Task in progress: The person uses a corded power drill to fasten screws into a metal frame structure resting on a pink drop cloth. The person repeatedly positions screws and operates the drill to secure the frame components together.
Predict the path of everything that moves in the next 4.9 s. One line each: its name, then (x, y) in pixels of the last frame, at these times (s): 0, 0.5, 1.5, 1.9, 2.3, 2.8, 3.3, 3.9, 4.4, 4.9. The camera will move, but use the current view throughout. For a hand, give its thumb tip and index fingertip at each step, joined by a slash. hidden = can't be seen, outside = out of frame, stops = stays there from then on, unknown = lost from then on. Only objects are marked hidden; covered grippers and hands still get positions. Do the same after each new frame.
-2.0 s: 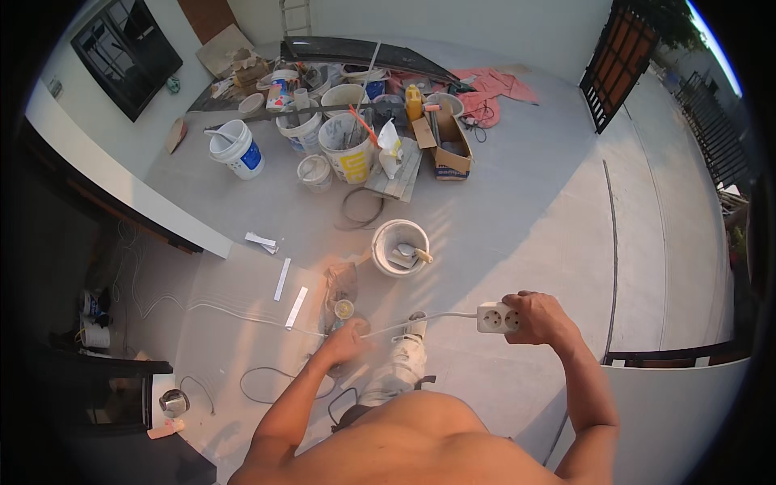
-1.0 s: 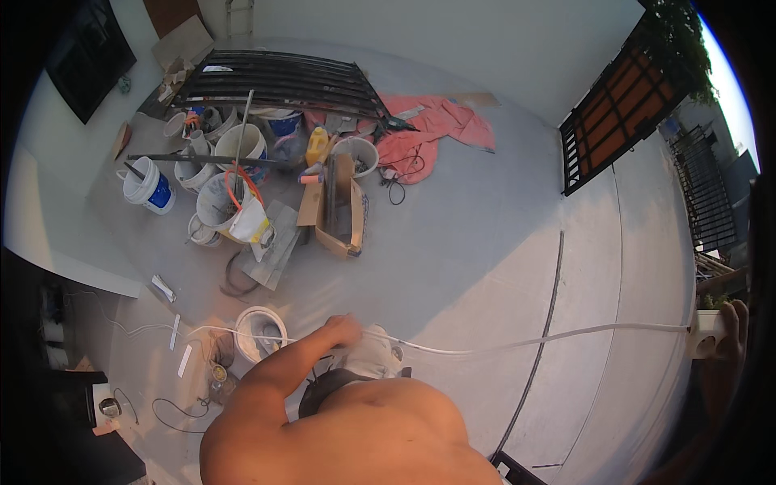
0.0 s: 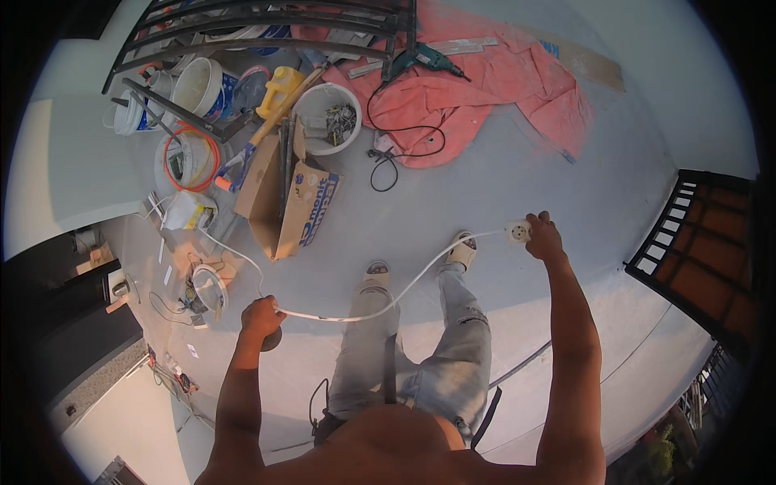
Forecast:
white power strip with cord: (519, 232) (452, 176) (447, 166) stops
teal corded power drill: (427, 58) (427, 58) (427, 58) (427, 58) (427, 58) (427, 58) (427, 58) (427, 58) (426, 65) (462, 65)
round abrasive disc: (269, 337) (315, 314) (400, 270) (429, 249) (421, 243) (422, 244) (404, 231) (386, 209) stops
black drill plug with cord: (376, 154) (376, 154) (418, 164) (474, 143) (458, 171) (455, 172) (451, 165) (442, 167) stops
left hand: (286, 316)/(273, 310) (316, 297)/(310, 291) (399, 249)/(395, 254) (431, 230)/(424, 233) (420, 226)/(417, 233) (422, 227)/(418, 233) (394, 214)/(393, 225) (455, 242)/(447, 245) (523, 233)/(524, 233) (470, 73)/(463, 80)
right hand: (533, 241)/(529, 219) (465, 180)/(460, 167) (419, 167)/(418, 173) (479, 148)/(482, 147) (460, 171)/(470, 173) (459, 176)/(464, 173) (452, 167)/(458, 164) (526, 97)/(528, 105) (443, 62)/(433, 74) (472, 63)/(470, 74)

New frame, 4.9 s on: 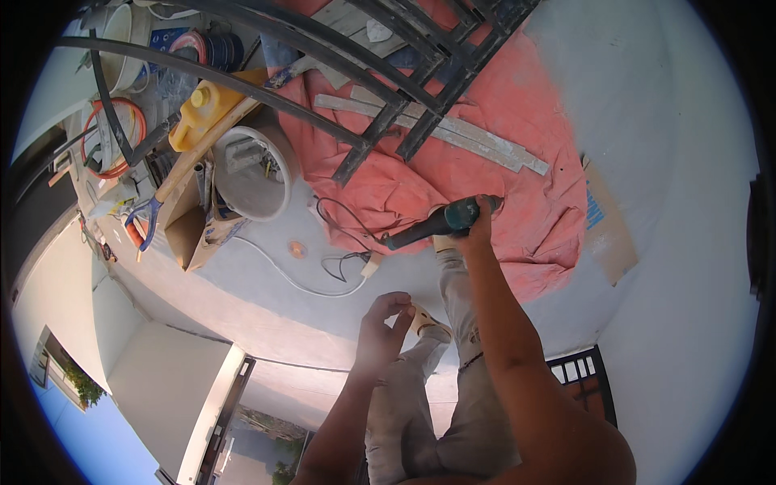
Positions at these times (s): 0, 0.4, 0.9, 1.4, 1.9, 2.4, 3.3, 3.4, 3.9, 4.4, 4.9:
teal corded power drill: (451, 218) (437, 293) (381, 296) (378, 261) (411, 224) (402, 226) (396, 205) (397, 204) (399, 207) (407, 208) (418, 222)
left hand: (412, 311)/(403, 298) (420, 210)/(432, 217) (370, 211)/(392, 221) (372, 188)/(390, 198) (402, 165)/(419, 174) (395, 174)/(410, 182) (386, 158)/(400, 165) (385, 155)/(398, 162) (390, 161)/(400, 171) (394, 165)/(402, 172) (405, 175)/(419, 188)
right hand: (478, 197)/(467, 198) (454, 333)/(458, 262) (412, 357)/(425, 328) (425, 332)/(433, 313) (463, 300)/(455, 269) (457, 295)/(442, 269) (434, 275)/(434, 245) (434, 275)/(434, 247) (434, 267)/(434, 221) (435, 269)/(433, 233) (454, 288)/(449, 242)

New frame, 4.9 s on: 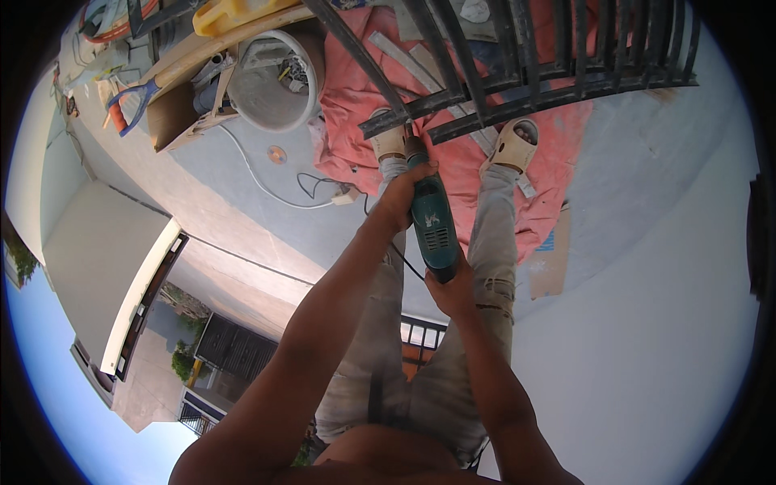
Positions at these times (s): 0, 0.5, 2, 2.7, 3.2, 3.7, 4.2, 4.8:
teal corded power drill: (433, 222) (412, 254) (445, 251) (474, 258) (482, 269) (487, 277) (497, 219) (484, 184)
left hand: (432, 164)/(436, 176) (357, 146)/(372, 148) (365, 156)/(388, 157) (385, 163)/(393, 162) (382, 174)/(383, 182) (349, 153)/(353, 158) (457, 143)/(460, 156) (465, 115)/(477, 132)
right hand: (429, 271)/(441, 235) (412, 320)/(419, 302) (475, 334)/(436, 288) (491, 335)/(461, 292) (500, 346)/(467, 303) (509, 352)/(473, 311) (477, 283)/(480, 253) (457, 238)/(459, 217)

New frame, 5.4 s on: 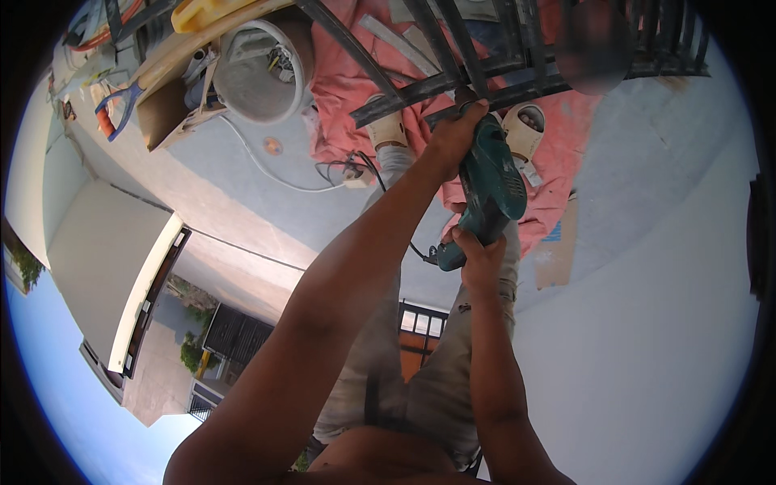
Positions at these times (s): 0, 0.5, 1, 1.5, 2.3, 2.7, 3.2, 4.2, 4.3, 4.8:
teal corded power drill: (491, 178) (487, 177) (487, 177) (485, 173) (504, 226) (533, 240) (574, 261) (563, 277) (554, 263) (535, 208)
left hand: (482, 102)/(487, 119) (475, 106)/(484, 124) (480, 107)/(486, 124) (479, 102)/(483, 114) (455, 122)/(465, 129) (452, 118)/(462, 121) (485, 139)/(480, 155) (363, 141)/(378, 146) (465, 164)/(471, 168) (527, 144)/(524, 147)
right hand: (459, 233)/(462, 206) (457, 234)/(461, 209) (458, 235)/(459, 213) (456, 224)/(459, 209) (481, 290)/(487, 253) (523, 316)/(512, 272) (579, 340)/(555, 294) (547, 359)/(547, 316) (531, 336)/(536, 299) (518, 262)/(519, 242)

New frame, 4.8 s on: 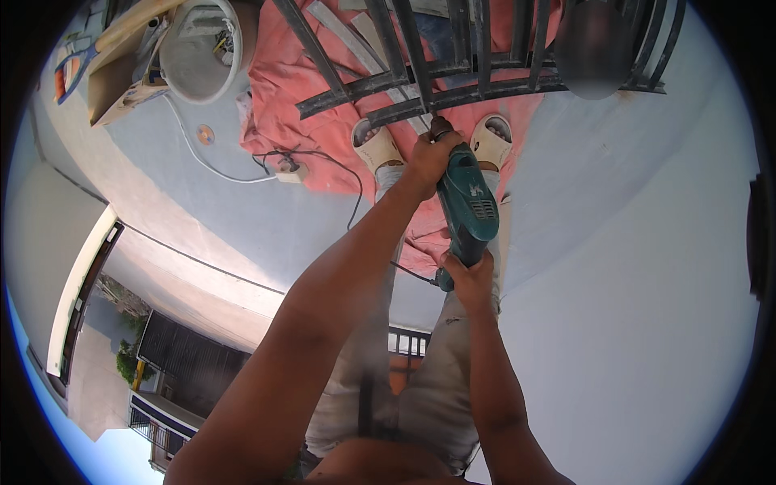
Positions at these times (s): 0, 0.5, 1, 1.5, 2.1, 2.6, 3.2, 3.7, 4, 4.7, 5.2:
teal corded power drill: (467, 200) (457, 185) (449, 181) (450, 182) (476, 218) (516, 261) (519, 272) (529, 285) (526, 277) (489, 154) (483, 149)
left hand: (460, 133)/(457, 140) (452, 122)/(451, 129) (458, 125)/(453, 137) (455, 125)/(448, 137) (428, 133)/(441, 143) (430, 150)/(432, 157) (419, 171)/(415, 187) (306, 104)/(311, 115) (286, 118)/(293, 130) (476, 89)/(486, 103) (471, 86)/(482, 100)
right hand: (447, 257)/(448, 236) (445, 238)/(450, 221) (429, 230)/(435, 219) (425, 229)/(428, 217) (460, 286)/(463, 257) (530, 334)/(502, 294) (533, 346)/(503, 305) (543, 354)/(516, 317) (531, 345)/(513, 307) (474, 213)/(480, 195) (474, 203)/(484, 174)

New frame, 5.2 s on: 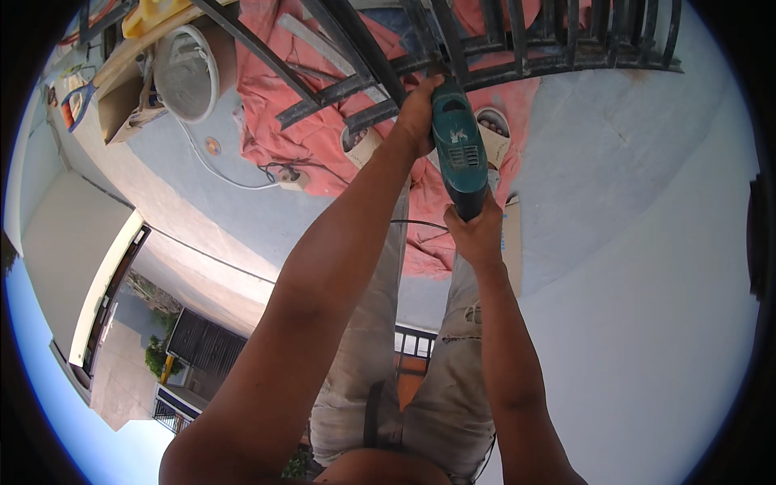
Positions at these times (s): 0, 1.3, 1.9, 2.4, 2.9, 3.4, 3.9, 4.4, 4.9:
teal corded power drill: (460, 145) (488, 201) (527, 252) (527, 262) (525, 245) (514, 187) (508, 182) (496, 178) (495, 175)
left hand: (441, 77)/(458, 92) (429, 93)/(440, 100) (445, 128)/(444, 135) (423, 132)/(422, 140) (265, 102)/(283, 113) (526, 136)/(489, 130) (515, 133)/(487, 127) (512, 134)/(488, 129) (511, 132)/(493, 135)
right hand: (452, 206)/(463, 174) (465, 278)/(474, 247) (524, 334)/(513, 287) (535, 340)/(511, 294) (515, 320)/(510, 281) (490, 238)/(491, 215) (483, 233)/(484, 213) (468, 229)/(468, 213) (465, 215)/(466, 198)

